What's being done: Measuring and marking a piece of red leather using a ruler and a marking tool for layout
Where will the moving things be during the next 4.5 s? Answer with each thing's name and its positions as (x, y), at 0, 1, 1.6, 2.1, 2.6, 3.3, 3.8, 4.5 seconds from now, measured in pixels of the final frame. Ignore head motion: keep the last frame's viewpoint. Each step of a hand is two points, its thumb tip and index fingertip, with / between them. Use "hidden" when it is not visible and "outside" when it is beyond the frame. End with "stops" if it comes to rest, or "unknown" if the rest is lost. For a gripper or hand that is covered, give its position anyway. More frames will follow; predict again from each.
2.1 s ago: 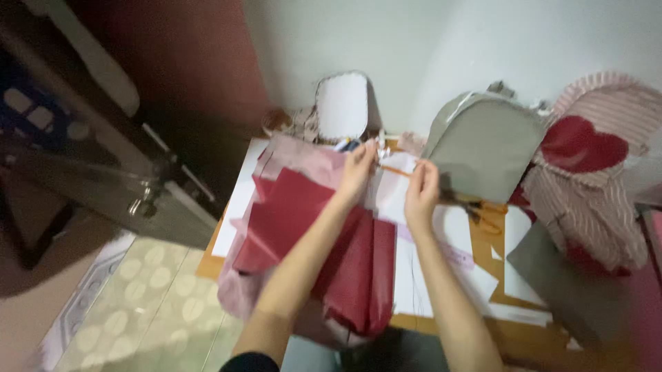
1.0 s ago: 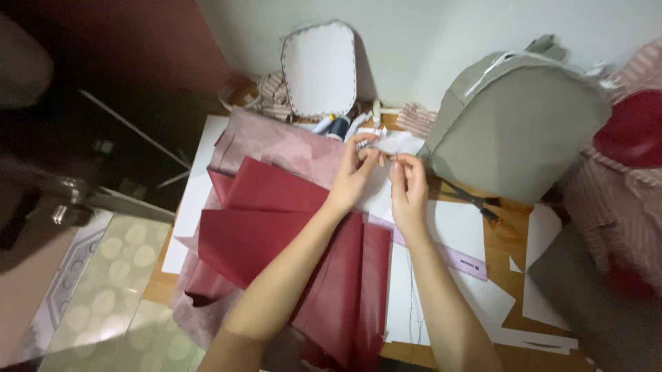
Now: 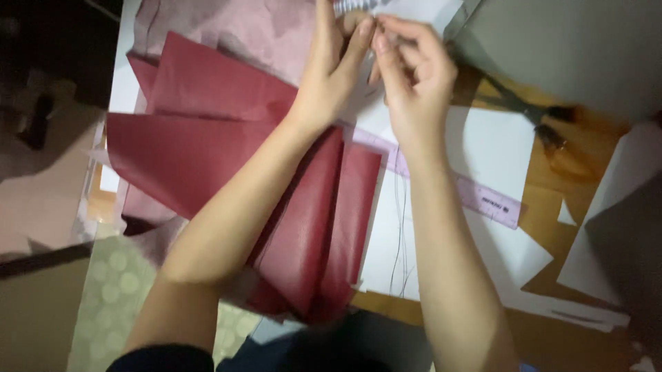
orange pen: (374, 33) (372, 21) (393, 6) outside (411, 28) stops
needle with black thread: (375, 25) (396, 10) outside (477, 67) (429, 118) (416, 102) (413, 104) (408, 109)
left hand: (373, 25)/(364, 5) (349, 0)/outside outside outside (394, 81)/(405, 61) (398, 93)/(411, 71) (402, 98)/(413, 71) (399, 103)/(412, 75)
right hand: (380, 38)/(383, 27) (401, 19)/(400, 3) (425, 0)/outside (490, 99)/(485, 68) (441, 137)/(433, 120) (427, 122)/(421, 108) (420, 123)/(420, 107) (413, 128)/(419, 101)

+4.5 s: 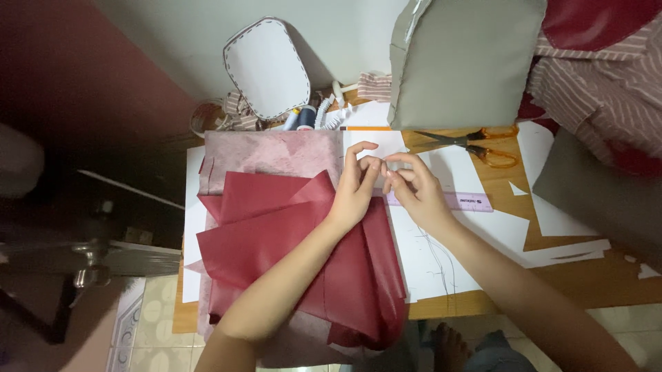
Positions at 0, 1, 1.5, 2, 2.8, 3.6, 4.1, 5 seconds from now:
needle with black thread: (384, 165) (383, 164) (387, 161) (389, 159) (387, 161) (414, 170) (422, 189) (422, 193)
left hand: (377, 164)/(377, 148) (379, 165)/(376, 151) (380, 164)/(377, 148) (377, 162)/(371, 145) (379, 163)/(381, 159) (392, 176)/(394, 174) (403, 190)/(405, 187) (405, 193)/(410, 188)
right hand: (391, 174)/(388, 159) (391, 174)/(384, 164) (402, 166)/(393, 157) (403, 165)/(400, 146) (396, 169)/(393, 164) (421, 173)/(419, 165) (432, 194)/(429, 187) (435, 195)/(431, 193)

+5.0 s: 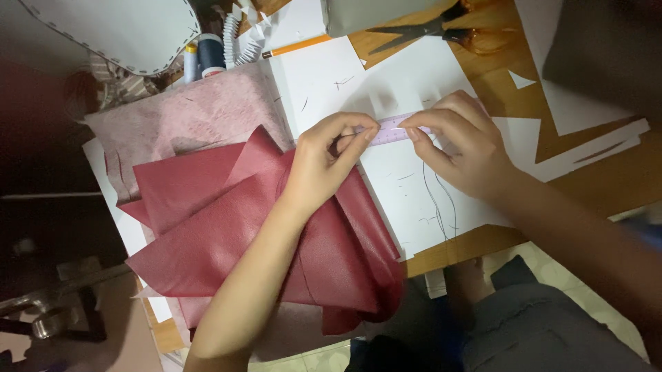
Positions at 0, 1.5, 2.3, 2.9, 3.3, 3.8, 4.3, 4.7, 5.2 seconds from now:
needle with black thread: (395, 127) (391, 144) (400, 99) (398, 104) (399, 106) (413, 116) (412, 115) (418, 108) (411, 131)
left hand: (373, 133)/(377, 124) (374, 143)/(380, 133) (537, 269)/(532, 227) (577, 325)/(623, 296) (571, 332)/(604, 299) (349, 121)/(357, 91) (372, 135)/(374, 112) (382, 138)/(388, 125) (386, 140)/(391, 127)
right hand: (413, 124)/(406, 124) (407, 147)/(413, 144) (417, 109)/(406, 99) (417, 112)/(403, 98) (422, 117)/(403, 101) (421, 120)/(424, 115) (425, 108)/(422, 130) (432, 111)/(428, 120) (423, 135)/(421, 137)

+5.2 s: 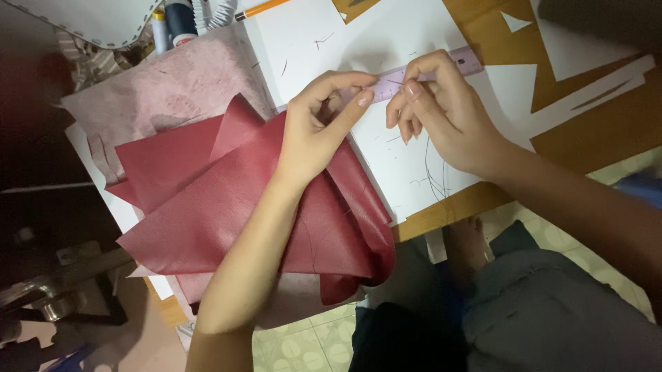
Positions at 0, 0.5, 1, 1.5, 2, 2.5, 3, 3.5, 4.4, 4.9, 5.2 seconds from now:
needle with black thread: (396, 84) (395, 82) (388, 96) (387, 93) (384, 95) (385, 97) (386, 95) (387, 92) (390, 95) stops
left hand: (369, 96)/(374, 81) (370, 94)/(378, 83) (368, 95)/(376, 92) (369, 95)/(377, 93) (369, 95)/(377, 93) (370, 93)/(378, 94) (371, 99)/(383, 92) (372, 101)/(385, 91) (380, 104)/(387, 94) stops
right hand: (408, 86)/(407, 90) (409, 84)/(410, 85) (403, 99)/(400, 97) (400, 98)/(399, 100) (397, 101)/(391, 101) (398, 104)/(392, 101) (401, 103)/(384, 95) (401, 102)/(385, 95) (402, 105)/(388, 99) stops

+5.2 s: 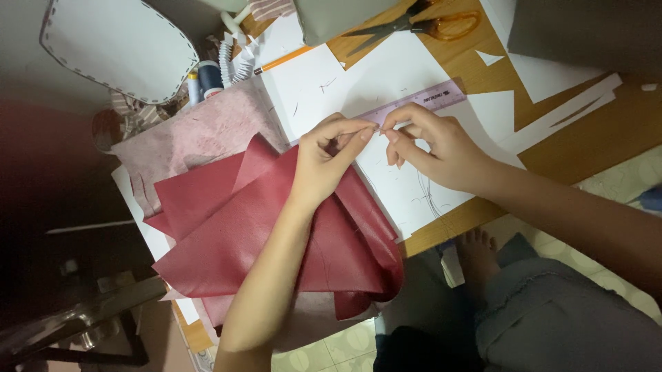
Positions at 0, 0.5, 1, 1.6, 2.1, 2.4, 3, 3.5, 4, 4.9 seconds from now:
left hand: (370, 134)/(374, 125) (371, 133)/(374, 124) (371, 134)/(374, 125) (369, 133)/(374, 124) (368, 131)/(373, 122) (368, 132)/(375, 125) (374, 138)/(379, 129) (376, 139)/(380, 130) (374, 138)/(378, 131) (371, 136)/(378, 139)
right hand: (392, 137)/(381, 131) (391, 137)/(380, 131) (391, 136)/(380, 130) (394, 134)/(382, 129) (398, 128)/(395, 120) (392, 133)/(394, 131) (398, 139)/(401, 137) (397, 139)/(401, 137) (396, 136)/(399, 137) (398, 128)/(394, 124)

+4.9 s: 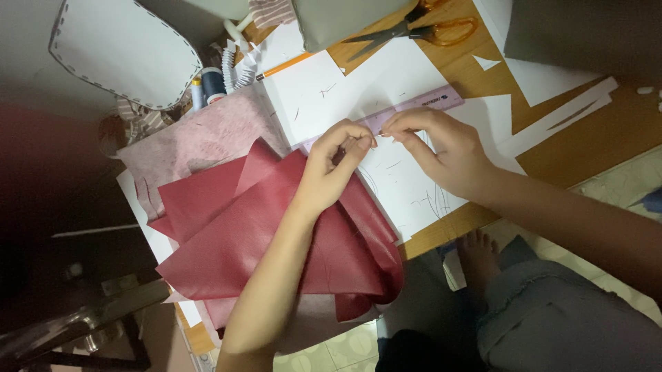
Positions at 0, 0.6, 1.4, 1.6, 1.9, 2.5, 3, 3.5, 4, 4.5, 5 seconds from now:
right hand: (397, 131)/(393, 127) (397, 138)/(390, 138) (398, 139)/(390, 139) (398, 138)/(392, 139) (396, 139)/(390, 139) (396, 139)/(388, 140) (397, 138)/(389, 140) (398, 138)/(391, 136) (397, 139)/(390, 137) (396, 139)/(389, 136) (389, 135)/(393, 114)

